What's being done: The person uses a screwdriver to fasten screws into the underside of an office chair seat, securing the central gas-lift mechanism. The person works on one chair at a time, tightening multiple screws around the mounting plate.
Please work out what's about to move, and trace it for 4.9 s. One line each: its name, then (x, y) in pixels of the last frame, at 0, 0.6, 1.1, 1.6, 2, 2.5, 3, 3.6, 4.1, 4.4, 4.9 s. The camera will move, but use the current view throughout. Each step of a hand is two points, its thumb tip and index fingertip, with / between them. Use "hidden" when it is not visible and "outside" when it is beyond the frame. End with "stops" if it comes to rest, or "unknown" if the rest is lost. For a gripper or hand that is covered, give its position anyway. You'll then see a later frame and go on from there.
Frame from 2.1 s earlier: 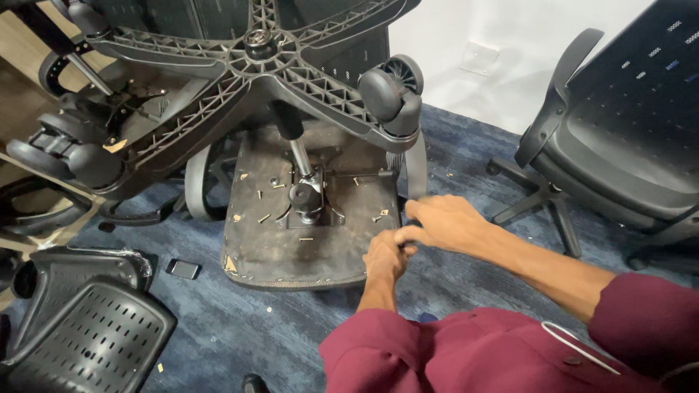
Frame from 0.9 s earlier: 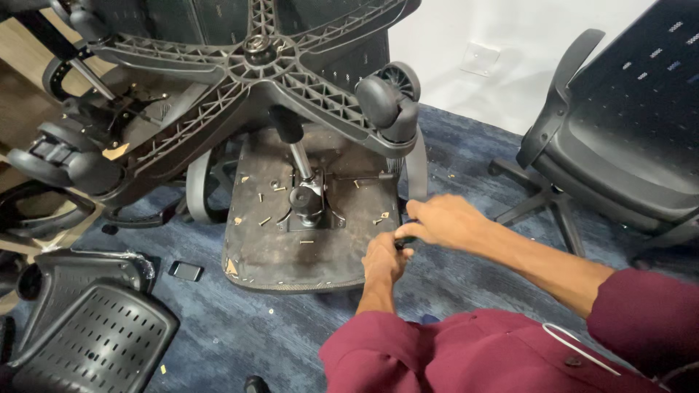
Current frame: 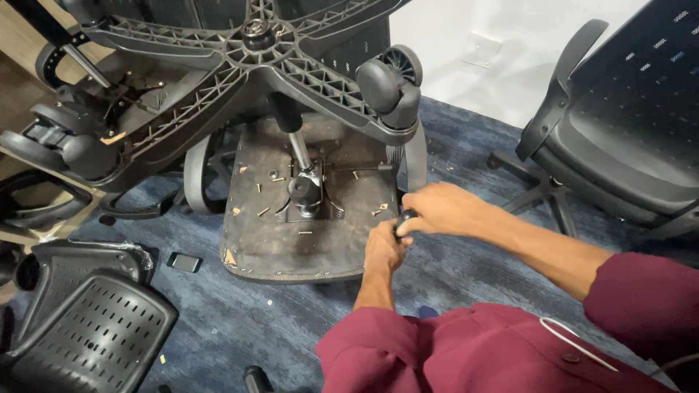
black-handled screwdriver: (405, 219) (402, 227) (403, 219) (401, 228) (402, 225) (394, 238) (391, 240) (388, 248) (388, 247) (392, 242) (394, 243)
left hand: (410, 240)/(404, 224) (407, 241)/(401, 228) (406, 242)/(402, 227) (406, 247)/(400, 227) (401, 242)/(400, 227) (395, 252)/(391, 237) (396, 258)/(388, 236) (369, 267)/(361, 248) (370, 276)/(360, 256) (370, 282)/(368, 262) (368, 277)/(362, 256)
right hand: (405, 236)/(411, 215) (399, 229)/(413, 212) (404, 234)/(415, 216) (411, 238)/(397, 223) (405, 237)/(414, 216) (402, 242)/(405, 223) (394, 248)/(393, 229) (391, 255)/(396, 235) (396, 254)/(395, 234) (385, 257)/(402, 235) (405, 252)/(398, 233)

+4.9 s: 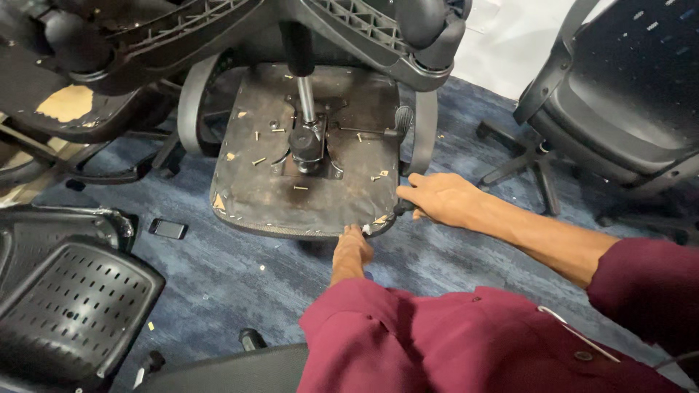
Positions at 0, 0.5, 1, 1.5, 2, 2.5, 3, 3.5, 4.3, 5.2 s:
black-handled screwdriver: (403, 206) (403, 208) (401, 208) (403, 208) (398, 189) (403, 175) (424, 160) (430, 157) (418, 155) (377, 166)
brass screw: (376, 177) (376, 177) (376, 177) (376, 177) (376, 177) (376, 177) (376, 177) (383, 153) hidden hidden
left hand: (363, 248)/(355, 228) (351, 247)/(339, 218) (353, 252)/(346, 229) (357, 252)/(350, 232) (359, 252)/(357, 237) (369, 240)/(371, 230) (377, 193)/(377, 182) (390, 185)/(398, 167) (369, 181)/(371, 180) (347, 186)/(349, 188)
right hand: (414, 216)/(407, 197) (409, 221)/(407, 200) (401, 217)/(412, 197) (395, 208)/(420, 200) (394, 188)/(415, 193) (401, 176)/(418, 174) (422, 162)/(435, 160) (429, 159)/(443, 158) (418, 158)/(432, 155) (379, 169)/(386, 161)

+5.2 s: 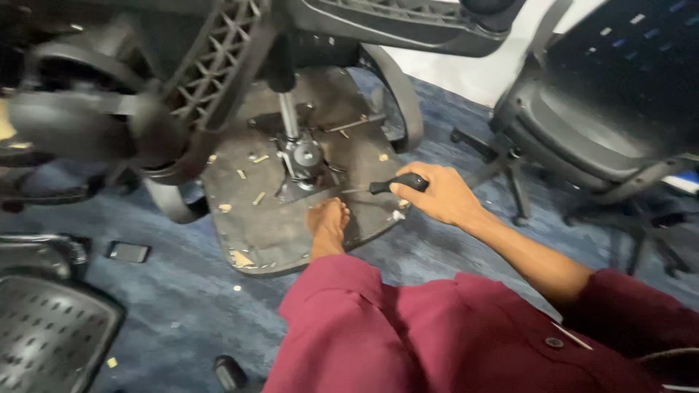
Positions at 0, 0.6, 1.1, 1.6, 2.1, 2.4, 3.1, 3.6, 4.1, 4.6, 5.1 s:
black-handled screwdriver: (390, 184) (369, 198) (367, 210) (355, 227) (336, 252) (339, 256) (337, 233) (356, 217) (397, 197) (392, 184) (401, 171)
brass screw: hidden (307, 201) (304, 210) (295, 228) (282, 242) (277, 236) (274, 218) (297, 187) (333, 170) (333, 164) (349, 154)
left hand: (336, 199)/(338, 200) (302, 200)/(311, 197) (300, 211)/(307, 206) (286, 224)/(296, 221) (272, 237)/(281, 230) (264, 232)/(275, 222) (262, 215)/(275, 205) (286, 184)/(294, 177) (311, 173)/(322, 166) (317, 168)/(330, 164) (333, 157)/(347, 158)
right hand: (394, 188)/(397, 177) (385, 202)/(386, 189) (383, 218)/(382, 200) (374, 241)/(366, 214) (368, 273)/(352, 250) (359, 280)/(361, 254) (354, 242)/(364, 241) (374, 239)/(385, 217) (409, 218)/(420, 197) (408, 209)/(409, 187) (412, 193)/(421, 173)

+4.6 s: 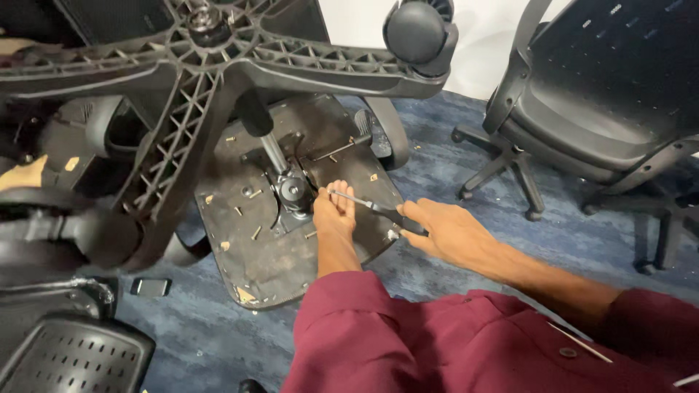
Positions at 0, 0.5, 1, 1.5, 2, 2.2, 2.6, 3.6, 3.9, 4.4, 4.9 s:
black-handled screwdriver: (386, 212) (394, 195) (418, 192) (443, 188) (440, 180) (434, 178) (432, 179) (429, 178) (427, 173) (426, 174) (425, 163)
brass screw: (329, 191) (345, 180) (361, 183) (367, 185) (373, 186) (374, 184) stops
left hand: (319, 189)/(332, 183) (335, 175)/(349, 175) (357, 177)/(362, 176) (371, 188)/(371, 188) (366, 185)/(371, 185) (366, 183)/(371, 184) (366, 183)/(370, 186) (370, 181)/(371, 182) (372, 180)/(371, 178) stops
right hand: (403, 236)/(403, 213) (407, 218)/(416, 195) (429, 209)/(434, 188) (452, 202)/(457, 183) (447, 189)/(452, 175) (443, 188)/(448, 175) (441, 189)/(447, 175) (438, 187)/(441, 172) (437, 183)/(439, 169) (437, 185)/(437, 170) (440, 178)/(429, 160)

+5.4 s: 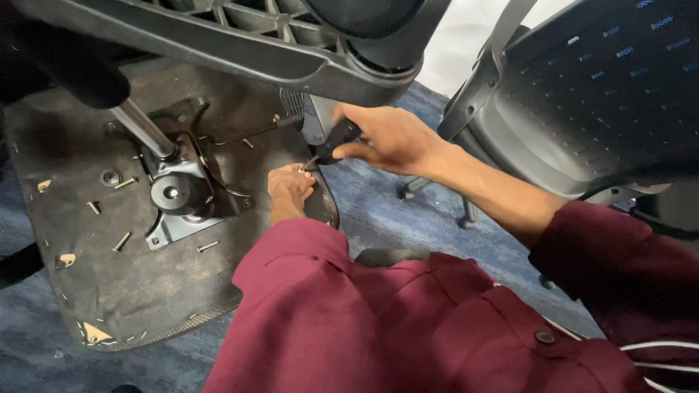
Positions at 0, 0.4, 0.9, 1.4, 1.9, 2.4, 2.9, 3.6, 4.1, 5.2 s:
black-handled screwdriver: (332, 144) (322, 136) (322, 131) (325, 134) (321, 135) (321, 139) (319, 156) (309, 141) (299, 145) (307, 149)
left hand: (305, 175)/(306, 166) (305, 174)/(307, 166) (307, 173)/(305, 168) (310, 174)/(306, 166) (309, 174)/(307, 164) (312, 180)/(295, 164) (317, 180)/(295, 158) (317, 159)/(305, 143) stops
right hand: (337, 154)/(338, 121) (330, 146)/(318, 115) (333, 128)/(327, 106) (344, 132)/(321, 110) (332, 133)/(311, 108) (326, 144)/(333, 117) (336, 154)/(333, 120) (331, 141)/(312, 121) (318, 148)/(306, 128) (324, 142)/(311, 130)

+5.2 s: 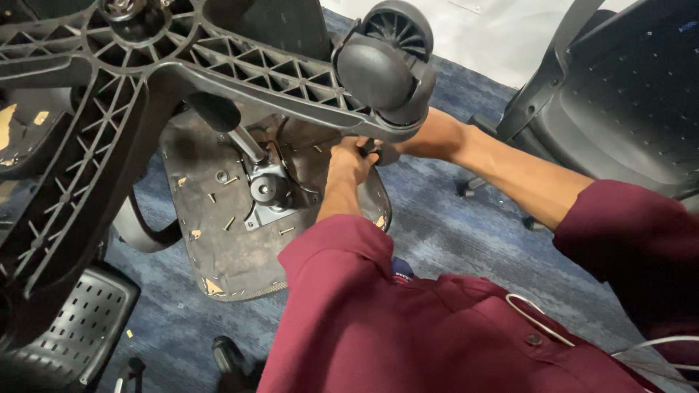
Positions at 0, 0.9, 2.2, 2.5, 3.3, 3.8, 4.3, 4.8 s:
left hand: (374, 159)/(369, 144) (375, 157)/(365, 142) (375, 159)/(366, 140) (374, 161)/(367, 142) (373, 159)/(366, 140) (373, 156)/(367, 138) (370, 135)/(361, 132) (375, 158)/(363, 142)

